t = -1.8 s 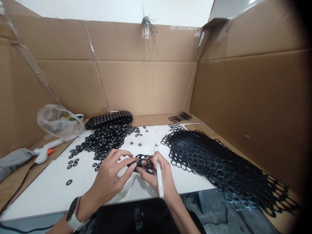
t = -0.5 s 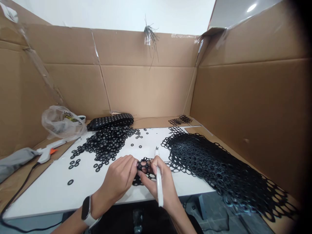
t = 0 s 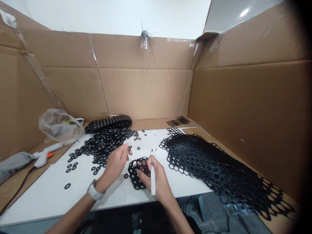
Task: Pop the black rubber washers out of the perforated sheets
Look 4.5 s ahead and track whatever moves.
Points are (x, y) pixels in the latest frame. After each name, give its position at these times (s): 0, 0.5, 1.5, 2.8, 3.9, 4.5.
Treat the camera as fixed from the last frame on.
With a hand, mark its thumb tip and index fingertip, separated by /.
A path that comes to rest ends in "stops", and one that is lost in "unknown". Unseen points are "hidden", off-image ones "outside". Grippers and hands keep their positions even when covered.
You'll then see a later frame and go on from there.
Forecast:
white pen-shaped craft knife: (153, 174) (149, 176) (146, 179) (152, 177) (157, 178) (154, 183)
left hand: (126, 144)/(128, 154) (116, 149)/(117, 147) (112, 144)/(111, 144) (129, 171)/(132, 163) (132, 172)/(136, 164) (133, 176)/(135, 172)
right hand: (140, 171)/(151, 169) (139, 189)/(147, 173) (138, 187)/(144, 174) (133, 177)/(147, 172) (136, 175)/(151, 172) (135, 179)/(149, 176)

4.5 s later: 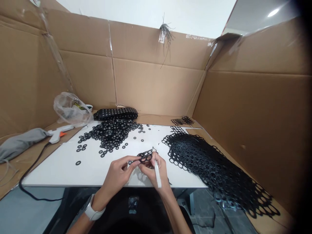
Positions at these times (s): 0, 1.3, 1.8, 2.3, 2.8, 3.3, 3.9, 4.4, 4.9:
black perforated rubber sheet: (147, 159) (165, 189) (168, 170) (156, 156) (148, 151) (146, 149) (150, 150) (146, 148) (146, 147)
white pen-shaped craft knife: (157, 170) hidden (218, 208) (172, 162) (147, 137) (147, 140) (151, 138) stops
left hand: (138, 162)/(139, 160) (148, 153)/(156, 155) (146, 141)/(148, 143) (140, 135)/(142, 136) (139, 137)/(138, 137) (138, 136)/(140, 142) (128, 128)/(130, 125) (136, 138)/(137, 139) (136, 137)/(139, 138)

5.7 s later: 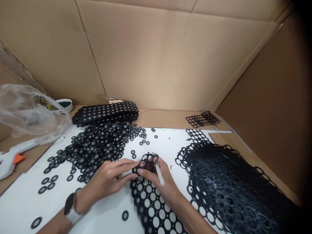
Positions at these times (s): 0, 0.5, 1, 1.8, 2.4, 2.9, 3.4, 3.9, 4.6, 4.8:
black perforated rubber sheet: (152, 201) (153, 202) (153, 203) (151, 202) (152, 197) (149, 195) (151, 195) (151, 198) (148, 192) (145, 192)
white pen-shaped craft knife: (159, 172) (159, 173) (158, 177) (164, 176) (164, 166) (159, 174) (160, 178) (159, 177) (160, 175) (157, 176)
left hand: (132, 174)/(140, 163) (136, 173)/(143, 169) (135, 166)/(136, 179) (128, 161)/(131, 164) (136, 168)/(134, 167) (133, 161)/(129, 168) (134, 168)/(139, 166) (112, 144)/(113, 140) (135, 170)/(138, 169) (123, 154)/(123, 160)
right hand: (138, 169)/(148, 164) (137, 180)/(147, 170) (139, 179)/(144, 172) (140, 171)/(147, 170) (143, 163)/(155, 160) (136, 181)/(138, 168) (137, 175)/(137, 171) (138, 171)/(139, 167) (135, 180)/(139, 165) (134, 179)/(136, 166)

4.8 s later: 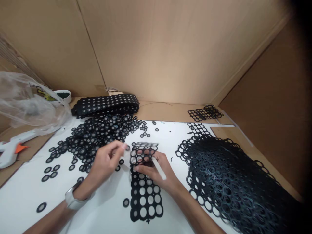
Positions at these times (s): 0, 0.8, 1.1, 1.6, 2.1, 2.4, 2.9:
black perforated rubber sheet: (146, 182) (143, 173) (140, 174) (147, 169) (143, 164) (145, 166) (149, 159)
white pen-shaped craft knife: (158, 167) (162, 162) (156, 171) (168, 160) (157, 172) (156, 173) (168, 163)
left hand: (124, 145)/(124, 152) (135, 160)/(140, 158) (117, 137)/(118, 142) (135, 163)/(141, 153) (136, 157)/(133, 163) (118, 139)/(113, 145) (130, 156)/(135, 149)
right hand: (134, 169)/(136, 157) (138, 168)/(140, 152) (135, 173)/(135, 160) (145, 159)/(148, 146) (139, 165)/(136, 158) (142, 169)/(138, 156) (145, 162)/(148, 149)

